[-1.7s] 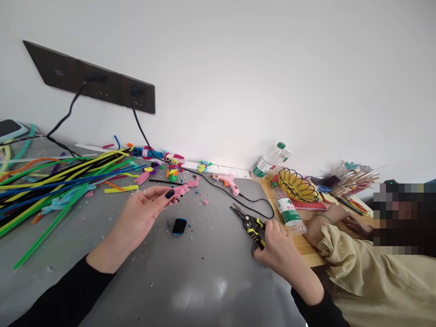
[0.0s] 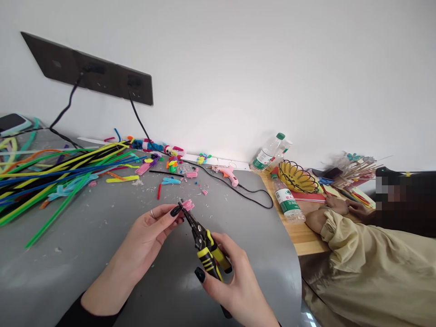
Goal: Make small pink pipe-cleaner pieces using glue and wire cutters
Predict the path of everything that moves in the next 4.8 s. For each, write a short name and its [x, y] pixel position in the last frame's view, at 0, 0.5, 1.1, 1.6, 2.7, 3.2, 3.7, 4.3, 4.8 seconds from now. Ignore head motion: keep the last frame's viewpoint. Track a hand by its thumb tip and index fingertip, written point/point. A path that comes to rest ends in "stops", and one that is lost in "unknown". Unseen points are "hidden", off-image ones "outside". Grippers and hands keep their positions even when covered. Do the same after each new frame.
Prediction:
yellow and black wire cutters: [205, 246] [195, 244] [194, 240] [204, 237] hidden [207, 235] stops
folded pink pipe-cleaner piece: [187, 206] [177, 207] [179, 204] [193, 196] hidden [199, 195] stops
left hand: [181, 208]/[179, 206] [183, 225]/[188, 210] [191, 249]/[200, 222] [185, 222]/[190, 221] [183, 219]/[184, 228] [144, 199]/[153, 211] [140, 199]/[158, 196] [153, 216]/[147, 206] [154, 220]/[146, 209]
right hand: [205, 275]/[201, 244] [193, 274]/[194, 239] [188, 272]/[190, 236] [209, 256]/[189, 248] unknown

